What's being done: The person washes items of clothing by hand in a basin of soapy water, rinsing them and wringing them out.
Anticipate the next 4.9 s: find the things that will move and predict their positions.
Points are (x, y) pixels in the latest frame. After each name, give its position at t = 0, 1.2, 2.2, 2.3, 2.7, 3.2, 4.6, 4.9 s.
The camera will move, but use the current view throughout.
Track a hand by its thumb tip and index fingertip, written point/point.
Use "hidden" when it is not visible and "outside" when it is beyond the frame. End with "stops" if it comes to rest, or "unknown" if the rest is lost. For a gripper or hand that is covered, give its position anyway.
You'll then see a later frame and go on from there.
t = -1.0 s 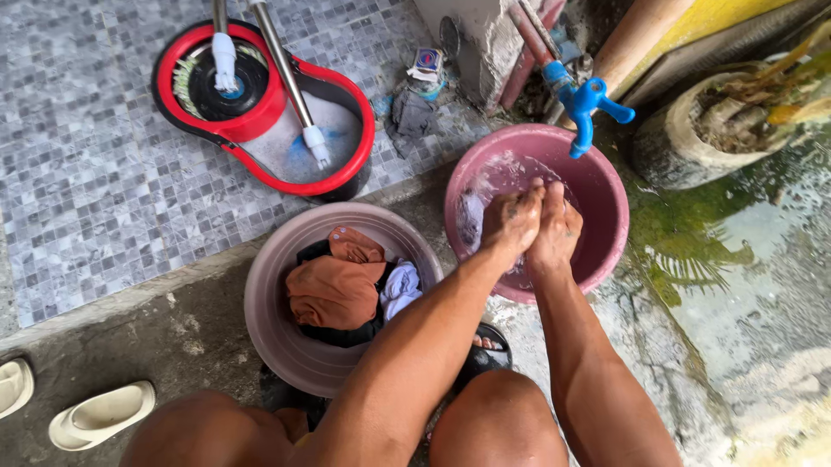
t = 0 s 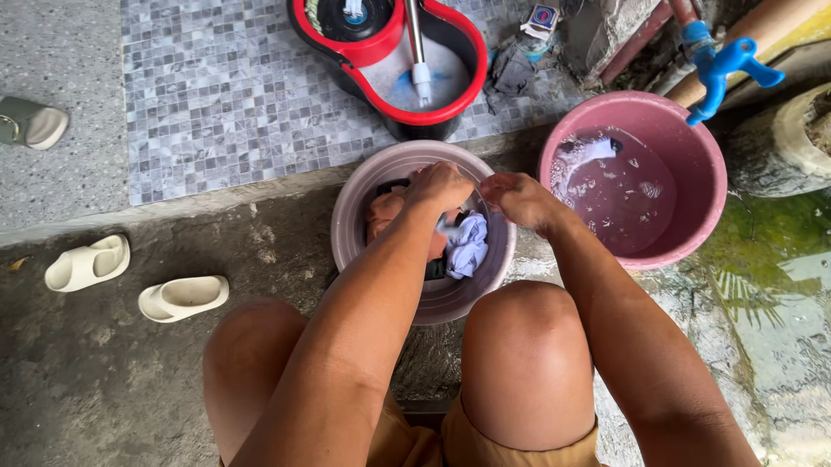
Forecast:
pale lavender sock with dark patch: (582, 156) (591, 157) (604, 191) (605, 195) hidden hidden (615, 151) (508, 177)
left hand: (462, 184)/(457, 189) (590, 180)/(580, 185) (615, 189)/(579, 192) (599, 161)/(584, 182) (640, 148)/(608, 161) (625, 151)/(625, 175) (595, 127)/(584, 142) (517, 126)/(511, 149)
right hand: (485, 187)/(477, 188) (568, 211)/(582, 200) (576, 209)/(573, 218) (588, 190)/(575, 196) (636, 167)/(623, 161) (665, 146)/(637, 169) (622, 138)/(616, 137) (518, 165)/(518, 159)

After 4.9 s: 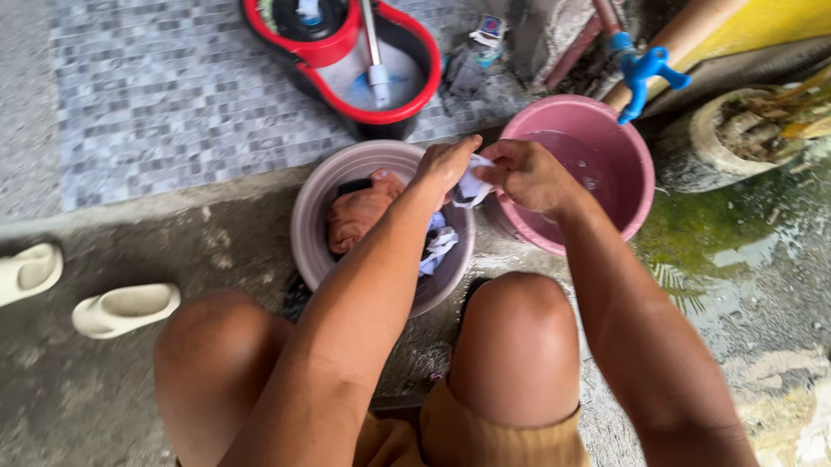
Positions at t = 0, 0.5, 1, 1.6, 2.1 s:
pale lavender sock with dark patch: (473, 183) (392, 278) stops
left hand: (476, 138)/(471, 161) (385, 205)/(373, 205) (377, 262)/(357, 218) (351, 417)/(300, 235) (316, 443)/(280, 253)
right hand: (479, 175)/(479, 169) (399, 215)/(403, 196) (375, 270)/(391, 217) (376, 391)/(349, 228) (391, 400)/(367, 232)

